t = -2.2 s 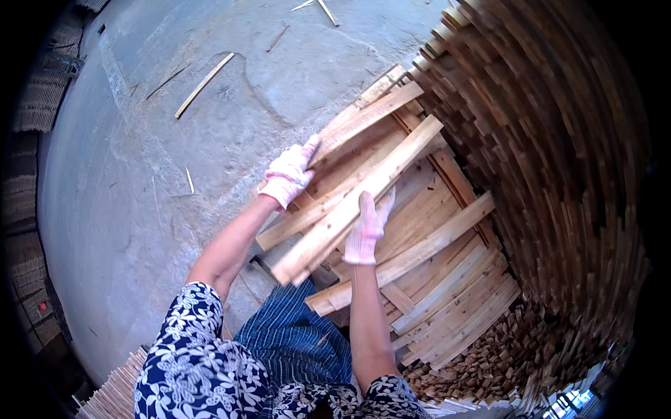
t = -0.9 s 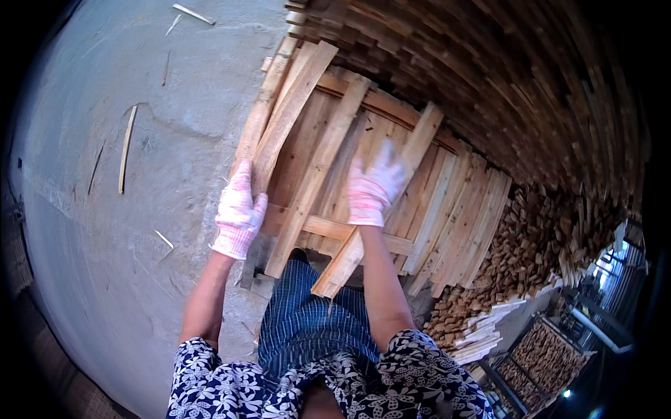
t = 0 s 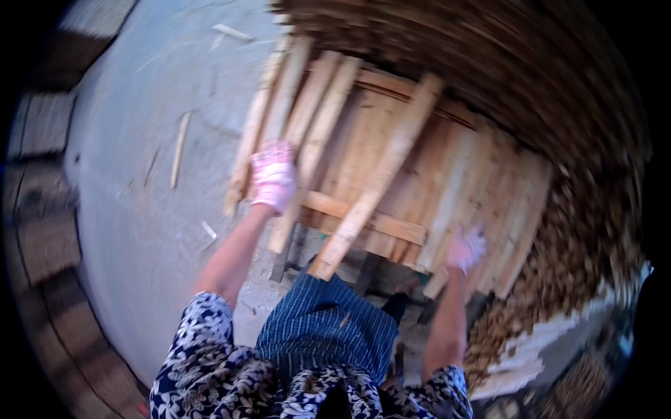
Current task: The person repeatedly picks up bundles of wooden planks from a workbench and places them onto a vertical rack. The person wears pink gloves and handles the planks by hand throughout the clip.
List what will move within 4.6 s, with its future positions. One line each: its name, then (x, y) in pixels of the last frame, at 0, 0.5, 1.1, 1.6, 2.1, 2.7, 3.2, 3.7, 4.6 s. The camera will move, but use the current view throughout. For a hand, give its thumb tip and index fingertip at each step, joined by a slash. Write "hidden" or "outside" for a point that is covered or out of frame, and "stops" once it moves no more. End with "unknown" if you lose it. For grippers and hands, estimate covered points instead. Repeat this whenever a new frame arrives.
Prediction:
knotty pale wooden planks: (467, 215) (385, 197) (291, 127) (294, 125) (292, 126) (284, 129) (284, 131) (283, 128) (294, 129)
left hand: (296, 165)/(294, 141) (287, 155)/(283, 137) (262, 147)/(254, 144) (274, 144)/(261, 138) (270, 150)/(257, 147) (268, 148)/(264, 140) (272, 135)/(260, 122) (265, 137)/(259, 135) (281, 124)/(274, 108)
right hand: (465, 224)/(487, 217) (376, 223)/(396, 199) (289, 140)/(300, 116) (290, 139)/(312, 113) (285, 145)/(305, 118) (280, 138)/(321, 116) (286, 120)/(322, 106) (288, 125)/(318, 113) (293, 130)/(330, 111)

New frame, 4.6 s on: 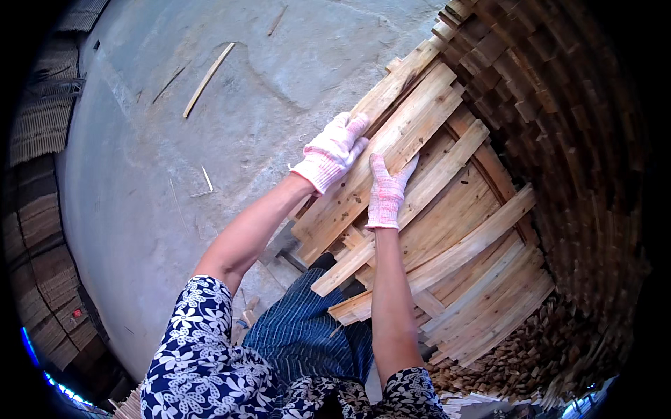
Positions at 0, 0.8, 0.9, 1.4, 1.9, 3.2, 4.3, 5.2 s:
pair of long wooden slats: (442, 265) (438, 258) (441, 256) (459, 308) (472, 287) (525, 270) stops
pair of pale wooden slats: (407, 207) (395, 200) (401, 210) (447, 251) (424, 219) (404, 337) (434, 318) (457, 336)
knotty pale wooden planks: (377, 162) (364, 156) stops
left hand: (361, 142)/(360, 118) (403, 218)/(412, 186) (408, 225)/(418, 189) (455, 283)/(466, 267) (425, 241)/(411, 208) (406, 338)/(407, 334) (395, 294)/(394, 288) (404, 295)/(398, 297)
right hand: (372, 157)/(414, 152) (444, 227)/(483, 231) (446, 231)/(482, 232) (466, 290)/(483, 275) (457, 302)/(471, 284) (511, 274)/(515, 257) (449, 334)/(447, 322) (452, 337)/(457, 330)

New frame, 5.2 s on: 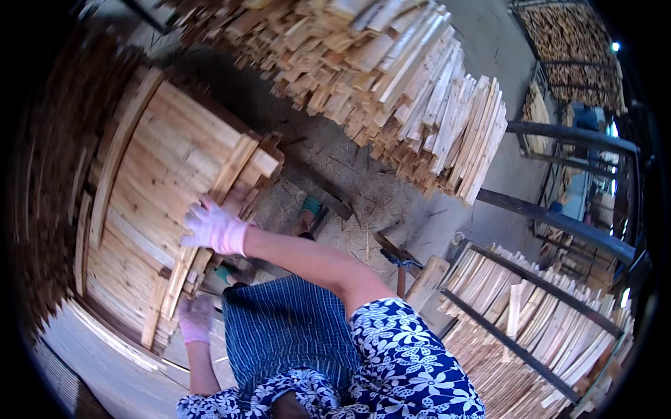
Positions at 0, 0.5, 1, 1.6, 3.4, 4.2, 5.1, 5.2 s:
pair of pale wooden slats: (208, 220) (219, 232) stops
bundle of wooden planks: (472, 136) (472, 136) (470, 140) (469, 131) (162, 233) (151, 219) (125, 248) (128, 245)
left hand: (184, 293)/(194, 292) (431, 185)/(423, 171) (467, 162)/(437, 147) (455, 161)/(428, 144) (191, 261)/(188, 235) (145, 301)/(129, 296) (169, 267)/(145, 261) (175, 261)/(152, 254)
right hand: (207, 233)/(191, 235) (481, 154)/(491, 160) (473, 150)/(473, 163) (458, 139)/(470, 149) (181, 232)/(197, 188) (184, 229)/(183, 193) (170, 260)/(157, 232) (169, 253)/(157, 223)

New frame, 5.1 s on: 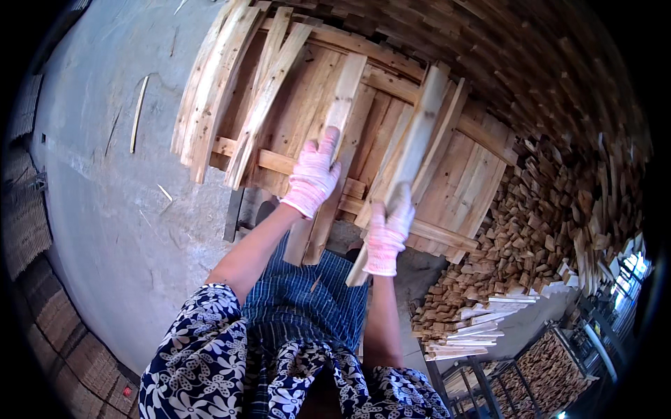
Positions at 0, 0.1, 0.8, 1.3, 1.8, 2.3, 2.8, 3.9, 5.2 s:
bundle of wooden planks: (414, 162) (421, 170) (391, 152) (399, 146) (399, 146) (421, 158) (408, 147) (319, 114) hidden
flat pale wooden plank: (327, 157) (338, 163) (300, 113) (307, 120) (261, 100) (265, 99) (265, 99) (265, 99) hidden
left hand: (336, 171)/(334, 136) (343, 177)/(342, 142) (317, 120)/(314, 88) (200, 99)/(187, 88) (205, 93)/(195, 87) (205, 97)/(185, 79) (295, 131)/(293, 104) (188, 120)/(179, 118) (444, 322)/(449, 311)
right hand: (384, 202)/(414, 186) (396, 205)/(427, 190) (366, 174)/(398, 151) (316, 126)/(345, 110) (253, 110)/(281, 87) (416, 152)/(448, 151) (392, 153)/(428, 134) (324, 111)/(346, 97) (438, 326)/(430, 319)

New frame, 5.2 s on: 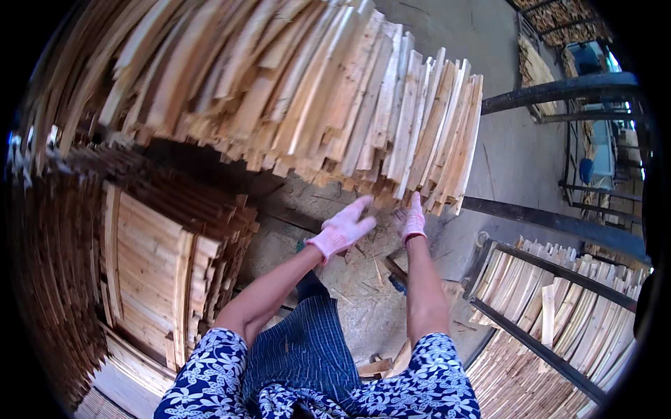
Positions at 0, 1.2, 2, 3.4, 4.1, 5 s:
bundle of wooden planks: (404, 120) (421, 123) (385, 196) (165, 275) (150, 278) (139, 284)
two tan wooden planks: hidden hidden hidden (158, 294) (146, 336) (138, 340)
left hand: (377, 225)/(371, 202) (391, 190)/(364, 157) (357, 254)/(335, 232) (180, 296)/(176, 300) (155, 330)/(151, 334) (149, 331)/(137, 331)
right hand: (424, 196)/(416, 199) (403, 182)/(391, 183) (386, 227)/(379, 218) (179, 271)/(166, 237) (164, 285)/(151, 249) (155, 311)/(145, 299)

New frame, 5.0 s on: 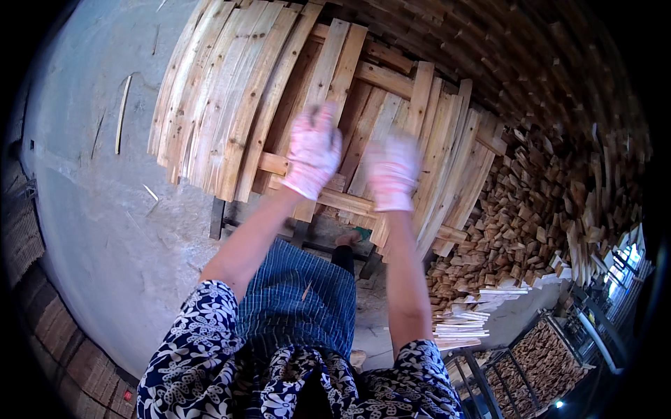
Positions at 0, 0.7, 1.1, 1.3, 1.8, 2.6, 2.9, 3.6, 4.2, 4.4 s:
bundle of wooden planks: (435, 168) (426, 172) (429, 177) (411, 173) (358, 134) (328, 136) (312, 112) stops
two tan wooden planks: (323, 115) (282, 105) stops
yellowish wooden planks: hidden hidden hidden hidden (411, 163) (411, 163) (417, 171) (369, 138) (338, 125) (338, 125)
thin pale wooden plank: hidden hidden hidden hidden (450, 185) (450, 185) (450, 185) (450, 185) (449, 186) (371, 133)
left hand: (332, 132)/(328, 104) (365, 160)/(357, 129) (271, 122)/(272, 96) (267, 114)/(269, 86) (265, 121)/(262, 96) (266, 127)/(263, 101) (258, 124)/(255, 98) stops
right hand: (369, 150)/(383, 133) (430, 182)/(458, 170) (431, 188)/(460, 172) (402, 186)/(431, 166) (352, 131)/(384, 106) (316, 131)/(346, 110) (402, 161)/(429, 139) (357, 139)/(391, 114) (438, 178)/(462, 160) (366, 129)/(391, 114)

